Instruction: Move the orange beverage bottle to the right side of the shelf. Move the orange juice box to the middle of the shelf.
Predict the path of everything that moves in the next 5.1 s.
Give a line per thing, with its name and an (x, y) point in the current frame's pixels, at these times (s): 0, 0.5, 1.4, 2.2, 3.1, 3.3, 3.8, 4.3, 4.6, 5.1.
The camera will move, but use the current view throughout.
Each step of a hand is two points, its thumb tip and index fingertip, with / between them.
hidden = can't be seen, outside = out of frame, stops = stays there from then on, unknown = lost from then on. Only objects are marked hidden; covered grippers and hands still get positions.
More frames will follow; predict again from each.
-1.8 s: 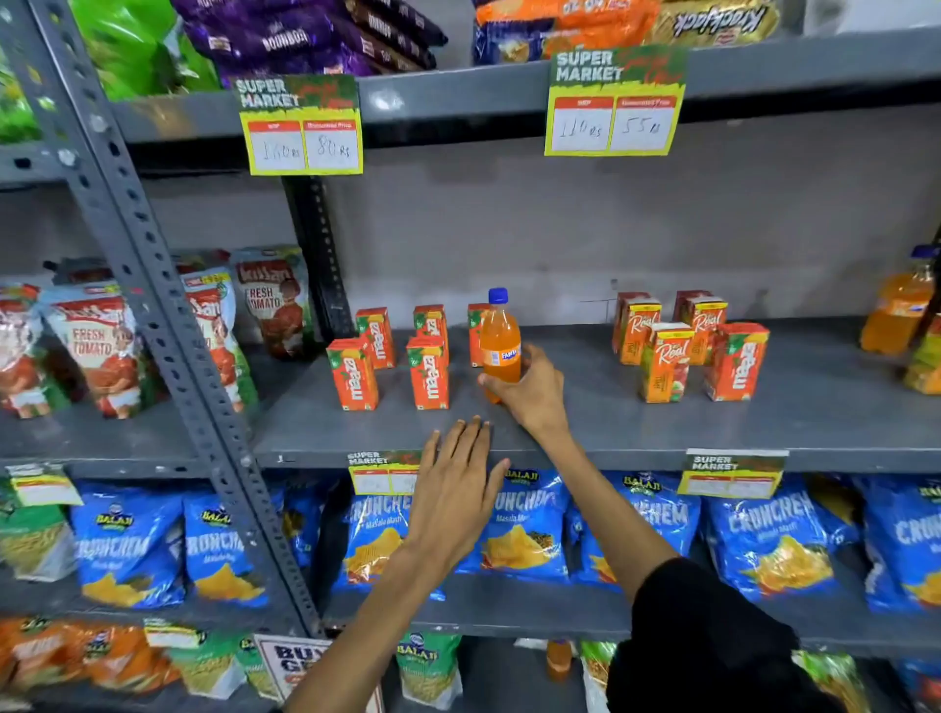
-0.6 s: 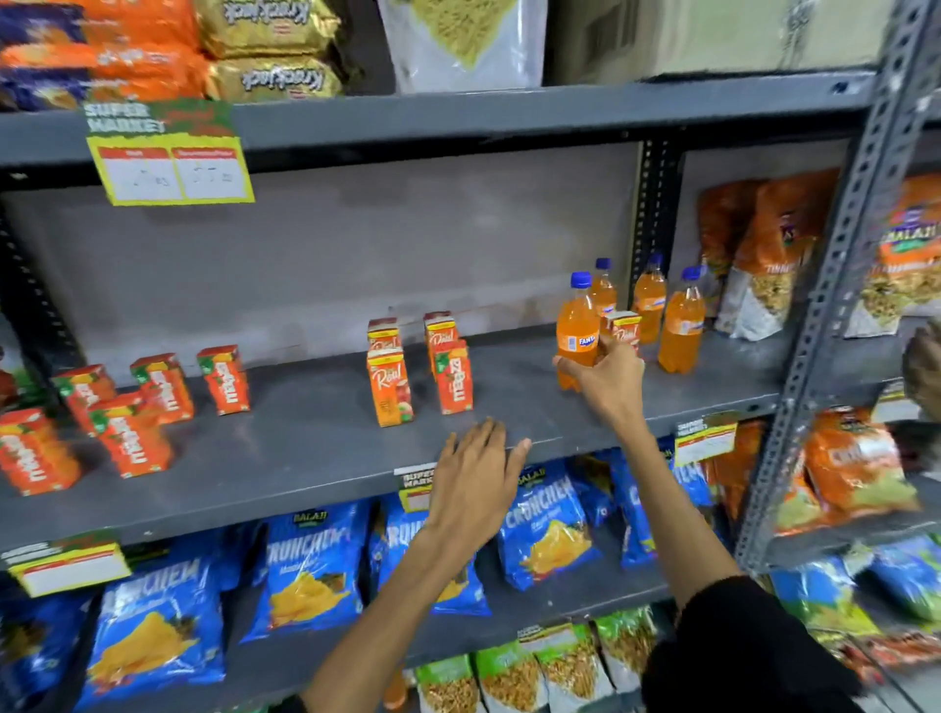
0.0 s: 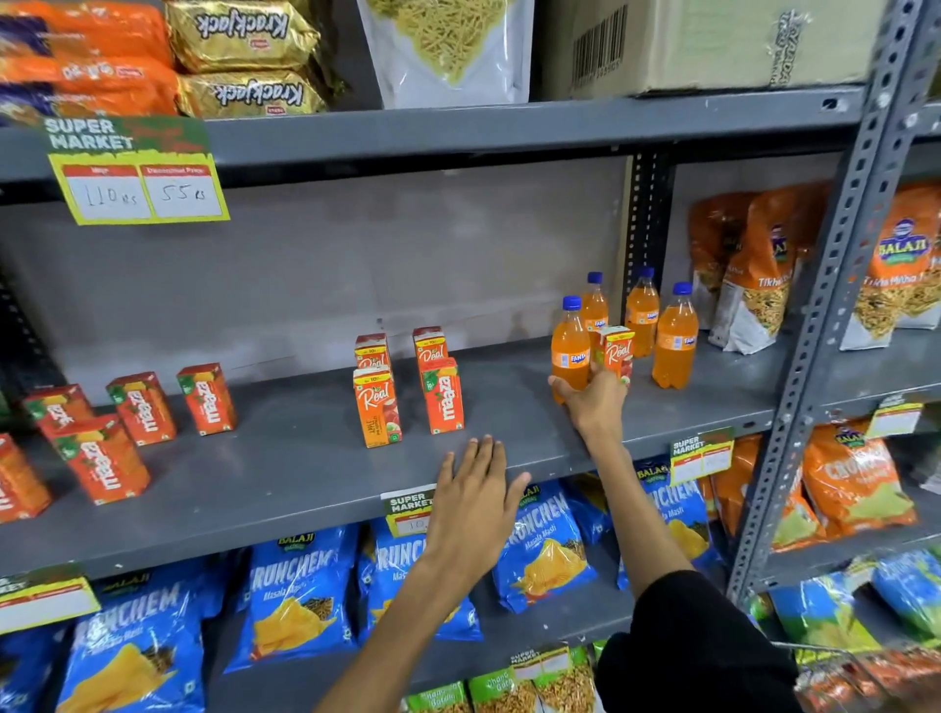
orange Maaza juice box: (443, 395) (443, 395) (378, 418) (186, 441) stops
orange Real juice box: (616, 354) (616, 354) (616, 354) (616, 354) (616, 354) (616, 354) (612, 354) (612, 378) (510, 385) (449, 386)
left hand: (524, 473)/(497, 437) (472, 482)/(446, 454) (341, 525)/(318, 494) (160, 564)/(156, 534) (395, 505)/(379, 477) (482, 480)/(459, 455) (529, 461)/(495, 448) (523, 468)/(492, 441) (477, 478)/(445, 459) (467, 485)/(435, 456)
right hand: (552, 380)/(573, 372) (483, 418)/(513, 397) (344, 446)/(375, 430) (142, 478)/(196, 448) (460, 424)/(473, 410) (567, 396)/(582, 381) (588, 377)/(625, 362) (581, 407)/(611, 392) (487, 415)/(522, 394) (424, 417)/(466, 389)

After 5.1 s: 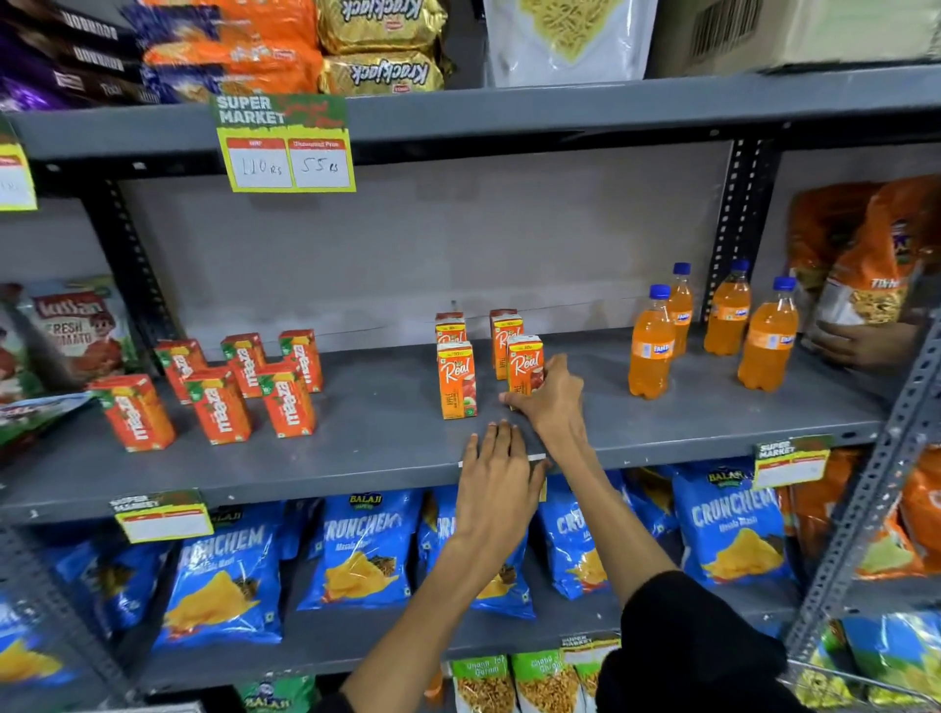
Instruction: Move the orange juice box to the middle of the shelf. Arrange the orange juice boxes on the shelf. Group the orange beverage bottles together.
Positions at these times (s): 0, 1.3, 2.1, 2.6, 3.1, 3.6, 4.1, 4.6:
left hand: (540, 464)/(508, 433) (247, 428)/(185, 416) (239, 429)/(189, 420) (408, 428)/(375, 416) (491, 401)/(441, 387) (481, 400)/(441, 391) (545, 385)/(529, 379) (671, 386)/(623, 360)
right hand: (500, 395)/(542, 372) (247, 436)/(309, 409) (234, 433)/(300, 407) (458, 403)/(467, 396) (497, 397)/(543, 381) (493, 399)/(532, 385) (586, 387)/(601, 376) (728, 368)/(798, 355)

